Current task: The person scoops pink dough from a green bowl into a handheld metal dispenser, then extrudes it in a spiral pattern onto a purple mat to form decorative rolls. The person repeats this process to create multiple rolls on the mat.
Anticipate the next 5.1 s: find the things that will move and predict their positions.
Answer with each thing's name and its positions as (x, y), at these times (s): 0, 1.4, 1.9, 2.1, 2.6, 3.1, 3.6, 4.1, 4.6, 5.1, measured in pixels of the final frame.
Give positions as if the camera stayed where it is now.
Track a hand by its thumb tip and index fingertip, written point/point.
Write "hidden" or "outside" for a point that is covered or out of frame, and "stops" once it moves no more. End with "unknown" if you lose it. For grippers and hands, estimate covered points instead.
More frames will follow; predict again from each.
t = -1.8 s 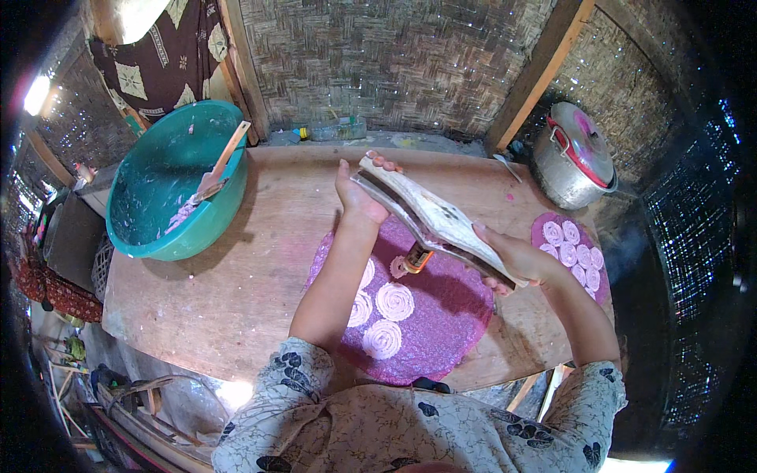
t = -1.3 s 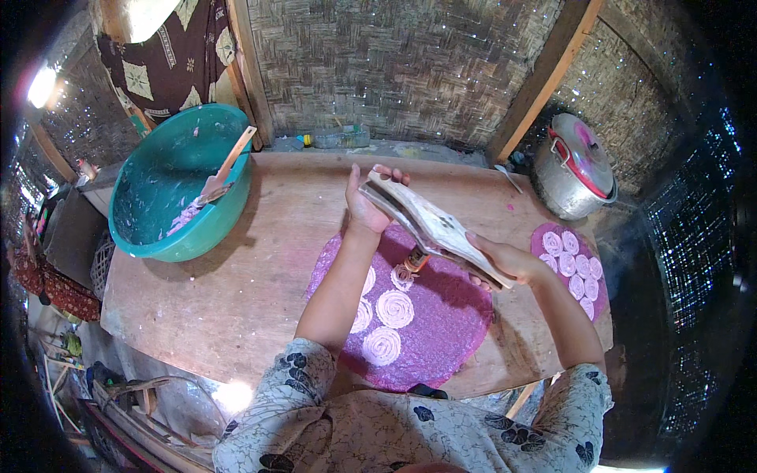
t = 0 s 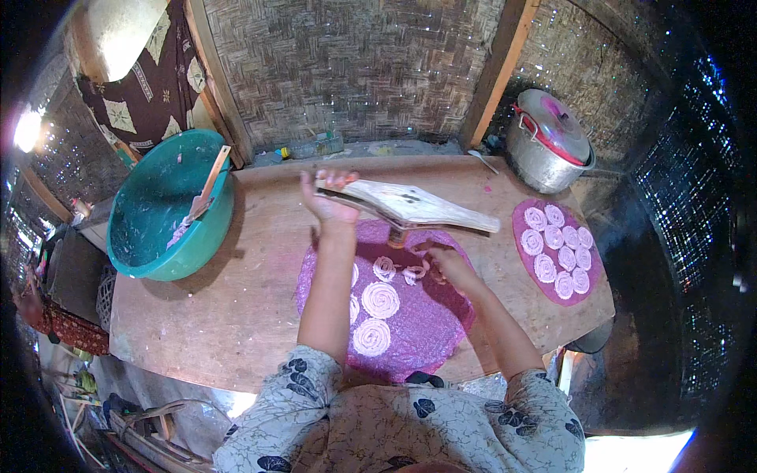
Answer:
dark-handled dough press with metal tube: (400, 227) (268, 369) (288, 361) (280, 360) (311, 367) (272, 394) (278, 392) (282, 397) (278, 405) (252, 384)
pale wooden press plunger: (408, 202) (280, 363) (293, 350) (303, 354) (330, 363) (282, 394) (285, 395) (283, 411) (270, 454) (240, 399)
small pink dough coil: (384, 268) (384, 268) (384, 268) (384, 268) (384, 268) (384, 268) (396, 274) (424, 258) (183, 116) hidden
thin pink dough loop: (415, 273) (416, 273) (423, 277) (423, 277) (423, 277) (397, 265) hidden hidden hidden hidden
left hand: (302, 172)/(317, 179) (224, 335)/(277, 362) (241, 313)/(285, 341) (228, 306)/(273, 333) (277, 328)/(317, 346) (240, 378)/(283, 385) (249, 379)/(293, 383) (256, 378)/(297, 385) (275, 384)/(311, 392) (197, 342)/(249, 361)
right hand: (429, 247)/(418, 253) (419, 269)/(422, 265) (470, 265)/(461, 270) (577, 299)/(579, 291) (455, 280)/(448, 275) (395, 266)/(392, 257) (413, 266)/(403, 251) (434, 251)/(421, 244) (243, 86)/(219, 71) (285, 272)/(276, 270)

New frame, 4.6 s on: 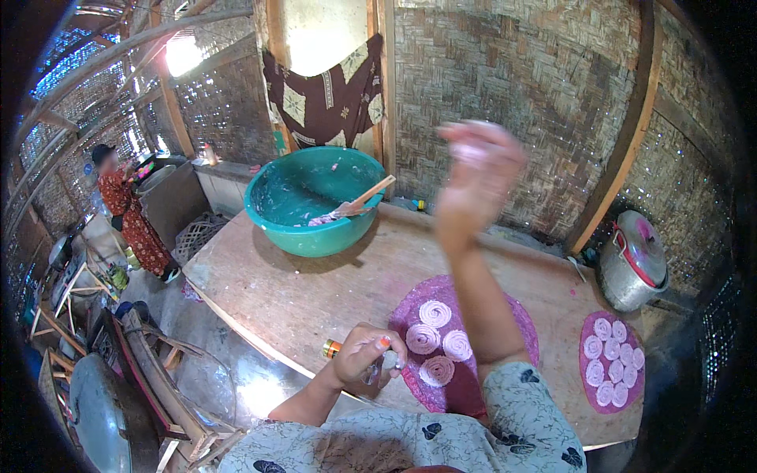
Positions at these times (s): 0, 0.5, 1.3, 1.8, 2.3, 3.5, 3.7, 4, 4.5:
dark-handled dough press with metal tube: (369, 361) (353, 339) (459, 363) (472, 331) (370, 318) (216, 267) (219, 241) (252, 230) (249, 235)
pale wooden press plunger: (388, 359) (364, 329) (481, 342) (514, 347) (592, 375) (258, 275) stops
dough-covered knife: (337, 215) (337, 215) (337, 215) (337, 215) (337, 215) (315, 216) (328, 217) (335, 222) (317, 225)
left hand: (386, 339)/(397, 366) (334, 286)/(362, 322) (471, 377)/(478, 360) (473, 378)/(475, 372) (391, 336)/(391, 330) (230, 257)/(221, 243) (238, 243)/(233, 233) (266, 235)/(266, 225) (263, 240)/(265, 231)
right hand: (487, 150)/(471, 133) (410, 284)/(398, 281) (510, 342)/(514, 359) (448, 392)/(445, 354) (632, 310)/(630, 307) (345, 215)/(351, 205) (363, 212)/(367, 207) (363, 211)/(368, 211) (343, 220)/(345, 219)

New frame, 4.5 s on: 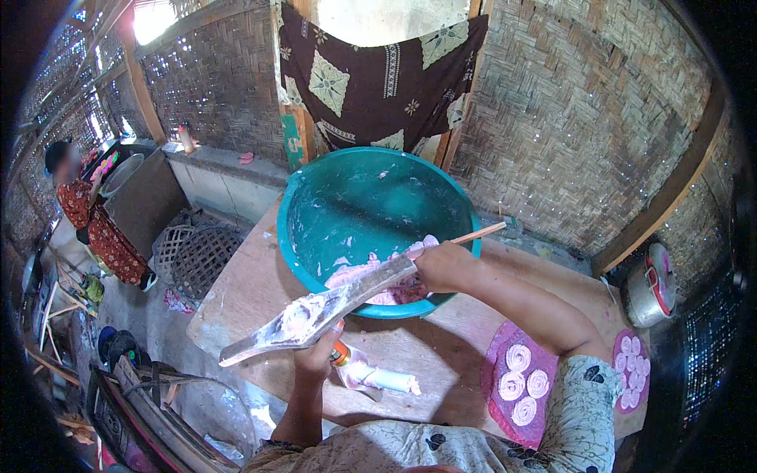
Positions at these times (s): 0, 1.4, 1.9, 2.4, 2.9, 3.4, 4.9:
dark-handled dough press with metal tube: (307, 319) (381, 240) (386, 226) (374, 210) (347, 189) (297, 182) (524, 426)
pale wooden press plunger: (352, 372) (260, 266) (271, 259) (255, 299) (254, 271) (214, 279) (581, 418)
dough-covered knife: (396, 284) (427, 271) (442, 239) (467, 166) (411, 204) (399, 204) (403, 273)
left hand: (336, 328)/(331, 309) (387, 243)/(378, 221) (394, 224)/(380, 202) (384, 205)/(383, 193) (360, 182)/(350, 167) (302, 181)/(294, 175) (529, 447)/(538, 424)
right hand: (429, 274)/(428, 270) (481, 297)/(479, 280) (493, 268)/(486, 243) (496, 247)/(510, 205) (440, 258)/(435, 226) (434, 257)/(426, 237) (574, 453)/(602, 406)

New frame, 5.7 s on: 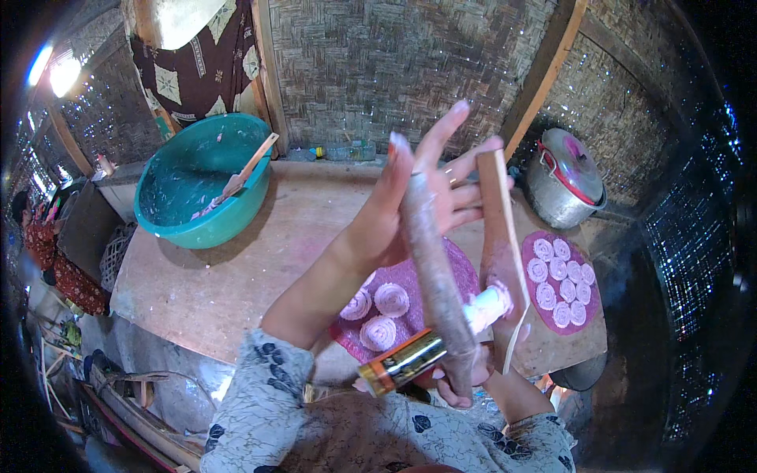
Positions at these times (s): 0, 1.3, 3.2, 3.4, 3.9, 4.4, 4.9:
dark-handled dough press with metal tube: (447, 331) (392, 212) (434, 220) (437, 227) (432, 242) (418, 253) (426, 245)
pale wooden press plunger: (506, 284) (411, 189) (459, 209) (462, 216) (462, 224) (437, 231) (440, 224)
left hand: (406, 151)/(469, 127) (340, 146)/(361, 141) (384, 230)/(382, 238) (386, 239)/(384, 230) (379, 146)/(415, 154) (371, 176)/(390, 182) (370, 167)/(388, 172)
right hand: (481, 350)/(422, 375) (435, 204)/(431, 227) (471, 242)/(456, 248) (476, 251)/(459, 255) (487, 246)/(457, 267) (462, 240)/(453, 274) (464, 240)/(458, 270)

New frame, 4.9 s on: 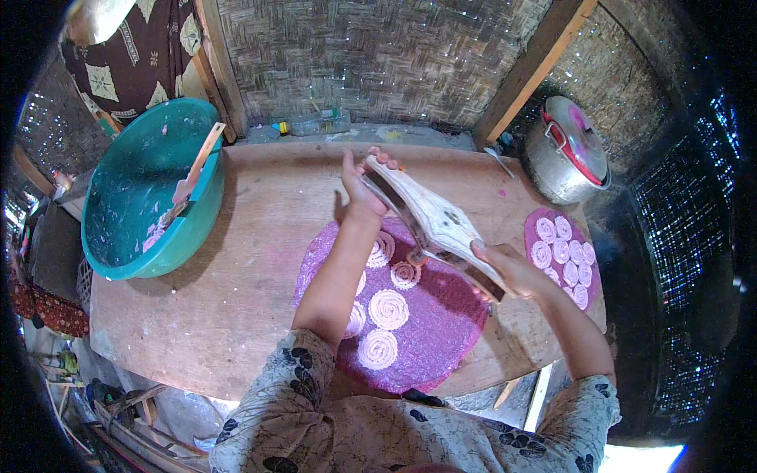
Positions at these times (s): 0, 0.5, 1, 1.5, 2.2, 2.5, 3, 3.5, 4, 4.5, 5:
dark-handled dough press with metal tube: (426, 248) (432, 248) (416, 242) (412, 243) (454, 245) (448, 245) (426, 229) (425, 220) (430, 226) (421, 214) (421, 231)
pale wooden press plunger: (442, 221) (447, 227) (439, 224) (435, 225) (478, 235) (477, 234) (438, 209) (438, 199) (439, 205) (427, 190) (427, 210)
left hand: (346, 150)/(370, 155) (355, 146)/(382, 155) (370, 206)/(380, 220) (372, 225)/(379, 233) (384, 277)/(383, 269) (381, 121)/(421, 130) (359, 146)/(376, 157) (354, 133)/(369, 146) (355, 139)/(370, 153) (346, 124)/(361, 141) (349, 145)/(369, 154)
right hand: (475, 245)/(465, 275) (476, 255)/(470, 277) (464, 256)/(451, 277) (459, 259)/(442, 277) (496, 270)/(473, 284) (505, 262)/(477, 277) (463, 208)/(461, 250) (466, 202)/(466, 244) (469, 209)/(471, 247) (456, 200)/(455, 232) (453, 217)/(452, 251)

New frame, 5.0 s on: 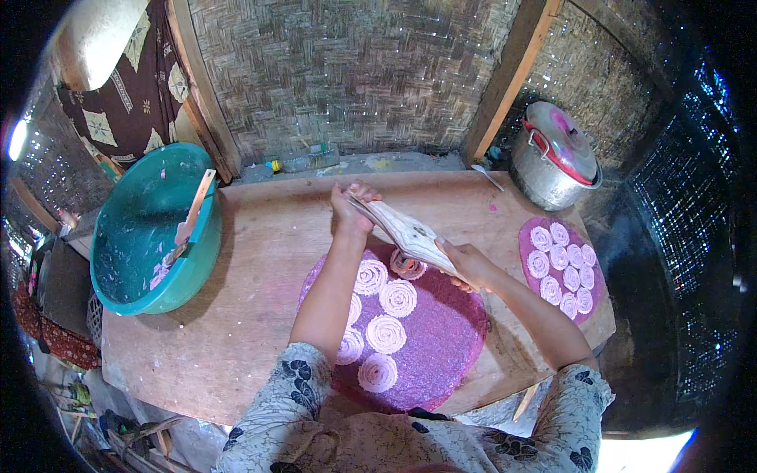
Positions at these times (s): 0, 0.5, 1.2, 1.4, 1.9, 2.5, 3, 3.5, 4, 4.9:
dark-handled dough press with metal tube: (412, 255) (420, 255) (490, 278) (507, 298) (542, 318) (534, 314) (526, 314) (514, 316) stops
pale wooden press plunger: (415, 235) (433, 242) (507, 274) (523, 296) (555, 314) (549, 310) (541, 309) (531, 309) stops
large round purple mat: (393, 328) (393, 328) (393, 328) (393, 328) (393, 328) (391, 330) (364, 306) stops
left hand: (337, 179)/(356, 186) (375, 241)/(384, 253) (395, 274)/(394, 268) (394, 274)/(394, 267) (293, 318)/(288, 313) (325, 375)/(316, 375) (301, 270)/(292, 254) (394, 376)/(394, 350) stops
right hand: (439, 240)/(444, 272) (460, 251)/(444, 284) (523, 296)/(493, 316) (541, 319)/(507, 335) (551, 338)/(526, 347) (550, 335)/(520, 344) (546, 333)/(516, 344) (539, 336)/(507, 348) (536, 337)/(503, 348) (535, 337)/(501, 347)

